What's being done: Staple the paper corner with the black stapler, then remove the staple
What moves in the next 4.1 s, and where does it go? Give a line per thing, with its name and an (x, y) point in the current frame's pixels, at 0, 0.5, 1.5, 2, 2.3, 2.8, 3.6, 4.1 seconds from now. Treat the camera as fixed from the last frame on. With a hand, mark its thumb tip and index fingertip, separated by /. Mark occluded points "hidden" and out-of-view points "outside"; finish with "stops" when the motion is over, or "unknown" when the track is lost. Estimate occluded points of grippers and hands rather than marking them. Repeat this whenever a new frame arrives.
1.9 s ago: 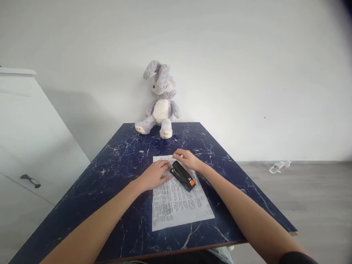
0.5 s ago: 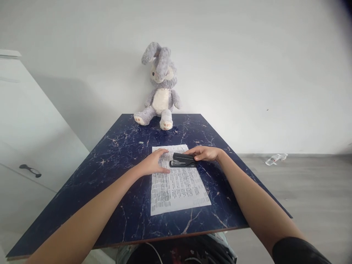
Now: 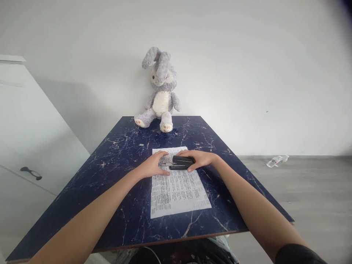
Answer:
black stapler with orange button: (182, 163) (170, 154) (175, 159) stops
small silver staple strip: hidden hidden hidden (176, 148) (197, 145) stops
left hand: (170, 176)/(170, 153) (157, 144)/(159, 147) (165, 151)/(158, 145) (163, 151)/(159, 149) (144, 148)/(145, 143) (149, 148)/(151, 146) (165, 160)/(167, 159) (164, 160)/(166, 159)
right hand: (189, 170)/(177, 161) (179, 154)/(166, 150) (171, 163)/(169, 149) (174, 152)/(174, 145) (195, 145)/(198, 144) (189, 141)/(189, 141) (172, 164)/(171, 158) (172, 164)/(172, 158)

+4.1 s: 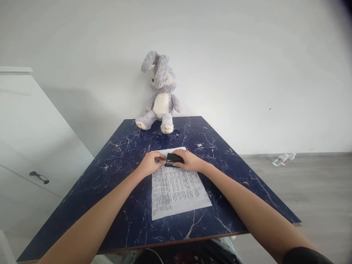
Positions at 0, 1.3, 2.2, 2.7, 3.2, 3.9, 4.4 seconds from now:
black stapler with orange button: (176, 160) (176, 165) (189, 157) (188, 152) (168, 170) (187, 157) (178, 171)
printed white paper: (178, 185) (178, 185) (167, 181) (163, 184) (166, 185) (166, 185) (174, 187)
left hand: (165, 162)/(167, 160) (171, 174)/(170, 160) (168, 171)/(171, 158) (173, 173)/(176, 156) (158, 158)/(164, 155) (175, 172)/(177, 158) (153, 158)/(161, 154)
right hand: (173, 165)/(173, 160) (173, 171)/(168, 165) (189, 162)/(185, 158) (184, 156)/(183, 151) (169, 173)/(167, 170) (185, 160)/(189, 157) (179, 175)/(181, 171)

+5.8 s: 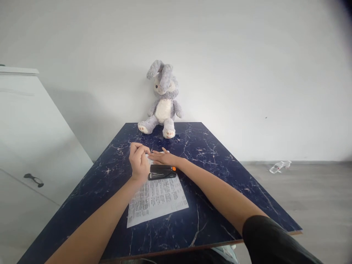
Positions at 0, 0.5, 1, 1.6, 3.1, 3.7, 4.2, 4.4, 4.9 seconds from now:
black stapler with orange button: (162, 172) (162, 172) (195, 159) (203, 160) (194, 167) (177, 169) (175, 168) (175, 169) (174, 162)
printed white paper: (155, 189) (181, 186) (181, 186) (180, 178) (180, 190) stops
left hand: (143, 150)/(150, 154) (169, 167)/(175, 160) (170, 165)/(166, 156) (162, 156)/(165, 149) (165, 164)/(169, 158) (159, 158)/(163, 155) (160, 158)/(165, 159) (157, 150)/(163, 158) (152, 148)/(159, 153)
right hand: (154, 164)/(146, 159) (178, 161)/(171, 156) (195, 164)/(195, 161) (205, 164)/(203, 161) (191, 175)/(190, 168) (171, 167)/(171, 163) (183, 174)/(175, 168) (186, 174)/(178, 169) (178, 166)/(169, 161)

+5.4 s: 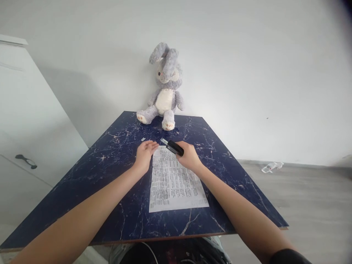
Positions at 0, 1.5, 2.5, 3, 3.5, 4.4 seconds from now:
black stapler with orange button: (175, 148) (175, 157) (169, 156) stops
left hand: (152, 142)/(153, 141) (142, 147)/(149, 144) (162, 148)/(163, 147) (159, 149)/(164, 146) (160, 150)/(162, 151) (161, 153)/(163, 151)
right hand: (177, 155)/(171, 149) (191, 141)/(190, 139) (170, 161)/(165, 148) stops

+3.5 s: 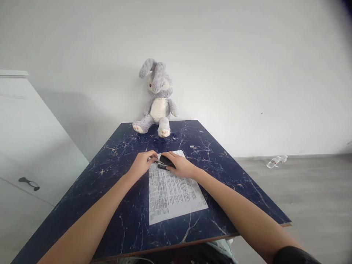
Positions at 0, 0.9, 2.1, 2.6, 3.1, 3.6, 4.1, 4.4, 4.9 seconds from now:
left hand: (157, 158)/(158, 159) (158, 161)/(160, 159) (159, 163)/(159, 162) (158, 162)/(159, 162) (158, 158)/(160, 160) (156, 154)/(154, 151) (160, 161)/(161, 159) stops

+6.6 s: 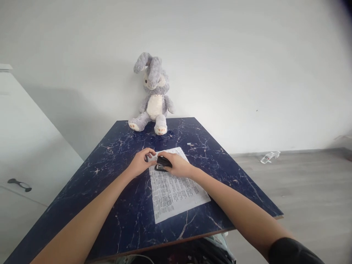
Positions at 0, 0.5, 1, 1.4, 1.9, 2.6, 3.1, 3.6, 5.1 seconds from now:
black stapler with orange button: (164, 164) (186, 171) (186, 171) (186, 171) (186, 171) (169, 164) (168, 166) (167, 165) (166, 168)
printed white paper: (175, 185) (175, 185) (142, 196) (157, 191) (173, 188) stops
left hand: (157, 161)/(156, 156) (149, 150)/(152, 153) (111, 140)/(117, 142) (134, 144)/(137, 147) (161, 172)/(160, 158) (156, 174)/(157, 157) (150, 150)/(157, 152) (149, 148)/(155, 152) (166, 164)/(161, 157)
right hand: (165, 168)/(157, 157) (184, 151)/(185, 145) (128, 158)/(128, 150) (157, 151)/(155, 146) (169, 150)/(165, 146) (171, 170)/(167, 164) (178, 166)/(169, 163) (169, 172)/(163, 165) (166, 165)/(157, 161)

